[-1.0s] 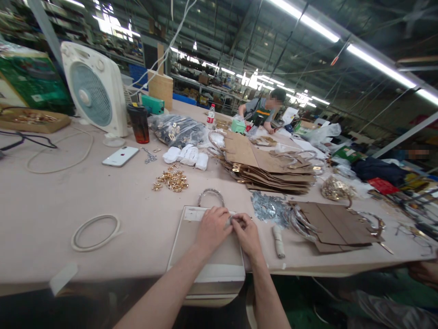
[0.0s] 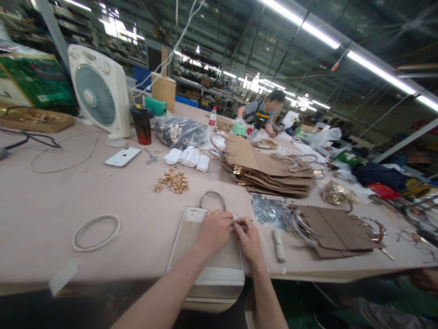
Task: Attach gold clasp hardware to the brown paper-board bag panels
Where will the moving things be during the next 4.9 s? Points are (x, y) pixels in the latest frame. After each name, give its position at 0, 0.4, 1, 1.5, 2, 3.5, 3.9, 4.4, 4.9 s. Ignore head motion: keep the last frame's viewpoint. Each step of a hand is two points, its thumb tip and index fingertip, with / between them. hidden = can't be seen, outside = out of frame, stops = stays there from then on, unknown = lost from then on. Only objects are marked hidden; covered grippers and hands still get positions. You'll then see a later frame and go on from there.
small metal backing plate: hidden hidden hidden hidden (259, 211) (229, 222) (230, 224) (225, 226) (217, 226)
left hand: (235, 226)/(235, 226) (232, 228)/(234, 220) (233, 229)/(235, 219) (234, 231)/(235, 218) (235, 231)/(235, 221) (190, 230)/(192, 216) (188, 228)/(191, 219) (189, 227)/(189, 221) (191, 225)/(192, 219)
right hand: (236, 224)/(235, 224) (234, 223)/(234, 222) (236, 223)/(235, 219) (259, 208)/(258, 205) (255, 209)/(255, 209) (228, 225)/(227, 221) (229, 225)/(227, 221) (224, 228)/(221, 223) (219, 228)/(216, 224)

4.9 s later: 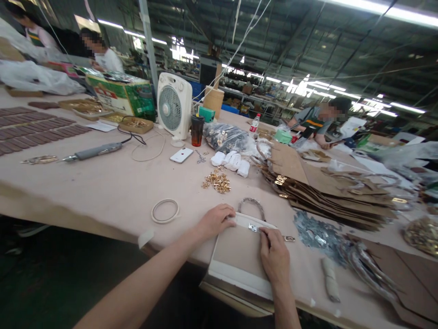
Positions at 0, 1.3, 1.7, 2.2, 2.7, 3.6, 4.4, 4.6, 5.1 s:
tape-wrapped pressing tool: (331, 279) (331, 279) (331, 279) (331, 279) (326, 267) (317, 246) (288, 222) (285, 222) (282, 232)
small metal backing plate: (261, 231) (235, 218) (231, 218) (230, 222) (234, 217) stops
left hand: (237, 224)/(237, 218) (237, 233)/(234, 215) (237, 230)/(232, 216) (234, 228)/(234, 215) (239, 228)/(237, 212) (275, 253)/(279, 242) (275, 251)/(276, 240) (275, 251)/(275, 239) (274, 250)/(275, 228)
right hand: (264, 235)/(260, 230) (238, 213)/(237, 214) (234, 216)/(232, 218) (233, 218)/(232, 213) (323, 247)/(335, 245) (339, 235)/(318, 231) (295, 206)/(289, 212) (291, 205)/(286, 214) (288, 225)/(281, 233)

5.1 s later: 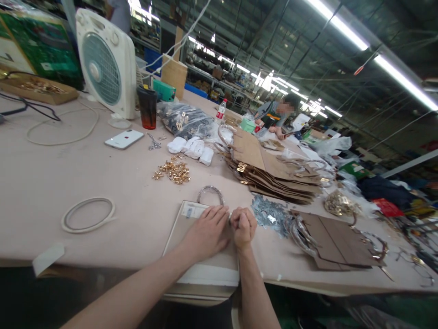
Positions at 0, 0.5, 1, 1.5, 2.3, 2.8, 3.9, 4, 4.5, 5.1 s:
tape-wrapped pressing tool: (238, 220) (246, 229) (240, 222) (246, 221) (244, 216) (241, 225) (233, 224) (228, 221) (221, 222) (218, 223)
left hand: (229, 239)/(231, 218) (231, 242)/(232, 218) (231, 242)/(231, 219) (230, 237)/(225, 209) (230, 238)/(224, 210) (230, 238)/(224, 208) (209, 221)/(213, 217) stops
right hand: (242, 214)/(235, 223) (264, 220)/(251, 227) (250, 210)/(242, 219) (259, 206)/(250, 214) (255, 198)/(248, 208) (257, 213)/(249, 221) (247, 213)/(237, 220) (243, 210)/(232, 218) (234, 212)/(224, 220) (231, 215)/(221, 221)

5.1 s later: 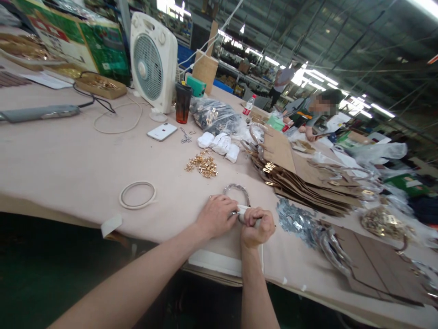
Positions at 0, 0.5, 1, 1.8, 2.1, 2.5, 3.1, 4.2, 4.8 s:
tape-wrapped pressing tool: (250, 220) (244, 215) (245, 209) (246, 201) (242, 209) (261, 209) (245, 209) (243, 204) (237, 205)
left hand: (235, 216)/(239, 213) (234, 215)/(237, 212) (234, 215)/(238, 209) (235, 215)/(239, 210) (235, 216)/(239, 211) (240, 227)/(240, 208) (239, 226)/(239, 209) stops
right hand: (265, 215)/(254, 219) (255, 208)/(246, 214) unknown

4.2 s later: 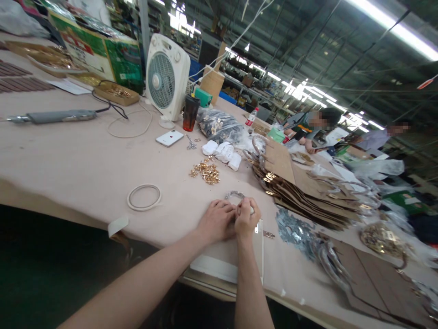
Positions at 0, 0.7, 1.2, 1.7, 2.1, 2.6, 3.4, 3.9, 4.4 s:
tape-wrapped pressing tool: (246, 211) (240, 212) (246, 217) (244, 213) (261, 237) (252, 238) (230, 219) (221, 218) (223, 212)
left hand: (238, 228)/(241, 216) (239, 231)/(240, 214) (241, 233)/(239, 214) (239, 229)/(240, 214) (243, 233)/(240, 211) (219, 212)/(222, 197) (218, 215)/(221, 204) (217, 214)/(220, 204) (215, 210)/(221, 204)
right hand: (246, 199)/(241, 210) (246, 193)/(242, 204) (256, 203)/(251, 215) (244, 203)/(242, 216) (282, 228)/(272, 235) (268, 227)/(259, 233) (248, 206)/(238, 217) (230, 209)/(222, 219) (227, 201)/(219, 210)

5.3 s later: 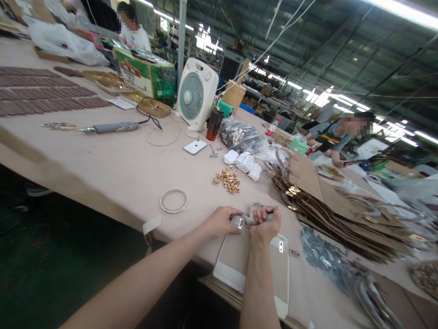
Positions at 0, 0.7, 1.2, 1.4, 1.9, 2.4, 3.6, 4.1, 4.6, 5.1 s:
tape-wrapped pressing tool: (259, 218) (244, 218) (244, 222) (245, 221) (248, 222) (261, 241) (327, 293) stops
white-edged bag panel with handle: (253, 260) (252, 259) (252, 261) (252, 261) (253, 262) (256, 262) (258, 265) (257, 275) stops
strip of pale tape: (151, 225) (151, 225) (151, 225) (151, 225) (151, 225) (151, 225) (151, 225) (151, 225) (138, 216) (146, 243)
left hand: (242, 235)/(245, 214) (241, 233)/(243, 224) (240, 235)/(245, 223) (241, 236)/(245, 224) (241, 236)/(245, 225) (243, 238)/(247, 218) (243, 229)/(248, 217) (227, 282)/(231, 251) (142, 233)/(146, 219) (138, 245)/(143, 247)
right hand: (280, 207)/(269, 213) (251, 202)/(246, 212) (261, 206)/(252, 217) (257, 203)/(249, 215) (260, 207)/(253, 219) (279, 229)/(268, 238) (304, 273)/(302, 261) (273, 275)/(274, 266) (270, 275)/(272, 266) unknown

